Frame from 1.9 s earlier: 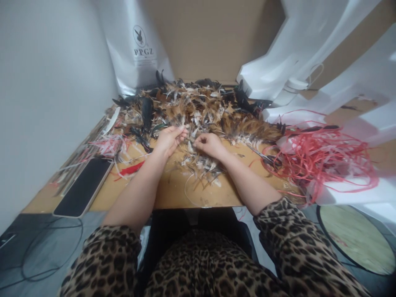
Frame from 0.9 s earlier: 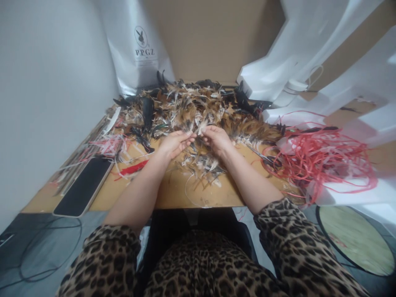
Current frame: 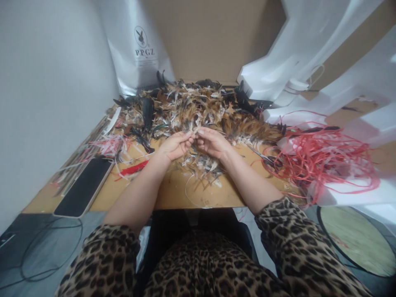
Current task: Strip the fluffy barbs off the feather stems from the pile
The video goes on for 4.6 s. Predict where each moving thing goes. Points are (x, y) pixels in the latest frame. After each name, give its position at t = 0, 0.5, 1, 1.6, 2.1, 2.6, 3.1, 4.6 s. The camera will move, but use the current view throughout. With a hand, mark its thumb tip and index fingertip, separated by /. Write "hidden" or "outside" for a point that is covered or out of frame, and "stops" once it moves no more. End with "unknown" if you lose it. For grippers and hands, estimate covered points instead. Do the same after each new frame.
right hand: (200, 133)/(197, 132) (199, 129)/(202, 133) (197, 131)/(200, 134) (202, 148)/(201, 149) (204, 141)/(202, 142) (205, 140)/(203, 139) (204, 142)/(202, 142) (198, 133)/(200, 134)

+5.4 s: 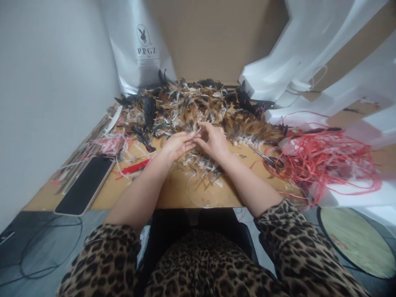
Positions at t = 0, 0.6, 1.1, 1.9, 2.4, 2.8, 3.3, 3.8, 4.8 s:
bunch of brown feathers: (192, 120) (192, 119) (203, 125) (184, 113) (181, 111) (191, 119) (191, 119) (195, 120) (187, 115)
left hand: (195, 134)/(195, 134) (196, 133)/(195, 136) (203, 140)/(200, 143) (188, 127)/(187, 130) (185, 124)/(185, 128) (196, 134)/(197, 134) (194, 135)/(196, 133) (197, 135)/(197, 137) (190, 128)/(191, 130)
right hand: (197, 139)/(198, 125) (197, 137)/(199, 125) (197, 136)/(204, 140) (199, 143)/(200, 144) (200, 138)/(201, 140) (203, 129)/(208, 134) (203, 131)/(201, 131) (201, 131)/(204, 134) (199, 142)/(198, 142)

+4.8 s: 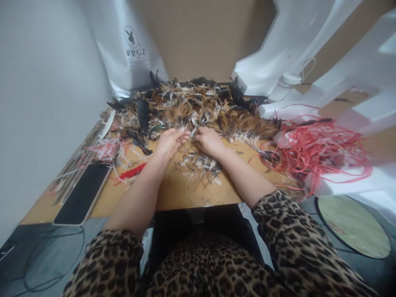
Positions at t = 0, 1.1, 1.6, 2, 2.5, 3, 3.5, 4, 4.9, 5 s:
bunch of brown feathers: (181, 116) (187, 121) (188, 122) (190, 122) (183, 117) (182, 117) (181, 117) (180, 115) (187, 118) (188, 118)
left hand: (185, 129)/(186, 130) (193, 137)/(192, 139) (193, 136)/(192, 138) (196, 137)/(194, 140) (189, 131)/(189, 134) (188, 131)/(188, 133) (187, 132)/(186, 132) (187, 131)/(188, 132) (193, 133)/(193, 135) (193, 133)/(193, 136)
right hand: (196, 142)/(194, 142) (198, 128)/(202, 131) (194, 132)/(198, 134) (194, 133)/(198, 134) (208, 137)/(206, 136) (205, 132)/(207, 134) (203, 131)/(206, 132) (203, 132)/(205, 130) (196, 144)/(197, 144) (196, 145)/(197, 145)

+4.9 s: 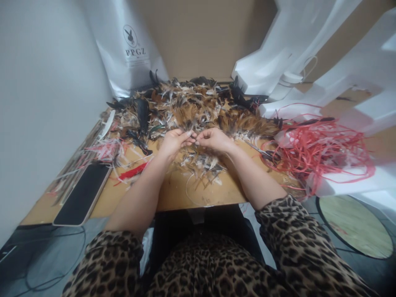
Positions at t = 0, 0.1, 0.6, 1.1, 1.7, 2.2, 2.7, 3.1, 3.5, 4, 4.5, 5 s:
right hand: (196, 144)/(197, 144) (196, 144)/(197, 144) (197, 132)/(198, 133) (195, 131)/(196, 132) (208, 132)/(207, 133) (204, 135)/(203, 136) (202, 127)/(203, 129) (199, 128)/(200, 130) (197, 128)/(198, 130) (196, 129)/(196, 131) (194, 132)/(198, 133) (195, 135)/(200, 138)

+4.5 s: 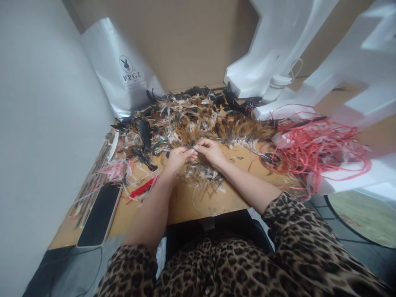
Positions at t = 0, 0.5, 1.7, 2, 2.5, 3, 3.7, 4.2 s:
bunch of brown feathers: (191, 134) (192, 136) (178, 132) (177, 132) (185, 135) (182, 133) (186, 136) (189, 136)
left hand: (195, 151)/(194, 153) (197, 152)/(196, 154) (185, 145)/(186, 145) (185, 146)/(187, 145) (190, 151)/(193, 150) (189, 149)/(191, 148) (192, 150)/(193, 150) (195, 151)/(193, 153)
right hand: (194, 148)/(198, 148) (195, 151)/(200, 152) (193, 146)/(192, 143) (194, 143)/(192, 143) (197, 145)/(195, 144) (200, 139)/(199, 140) (195, 144)/(198, 145) (193, 147)/(196, 147)

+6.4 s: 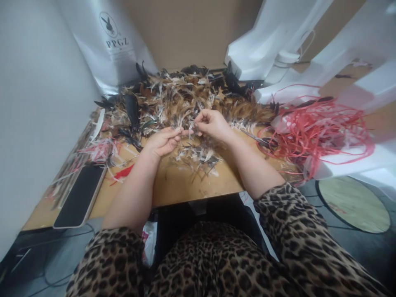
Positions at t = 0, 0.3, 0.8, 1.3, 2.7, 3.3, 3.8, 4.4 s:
bunch of brown feathers: (175, 113) (183, 116) (177, 113) (184, 115) (183, 111) (194, 122) (187, 113) (188, 118)
left hand: (181, 131)/(182, 130) (186, 134)/(188, 134) (182, 129)/(184, 129) (187, 130)/(186, 134) (186, 127)/(186, 130) (193, 142)/(193, 147) (188, 127)/(188, 129) (191, 142)/(189, 148)
right hand: (194, 126)/(197, 124) (195, 120)/(199, 118) (197, 124)/(196, 124) (198, 122)/(197, 123) (188, 130)/(188, 131) (192, 132)/(195, 134) (189, 129)/(190, 130) (190, 135)/(191, 137)

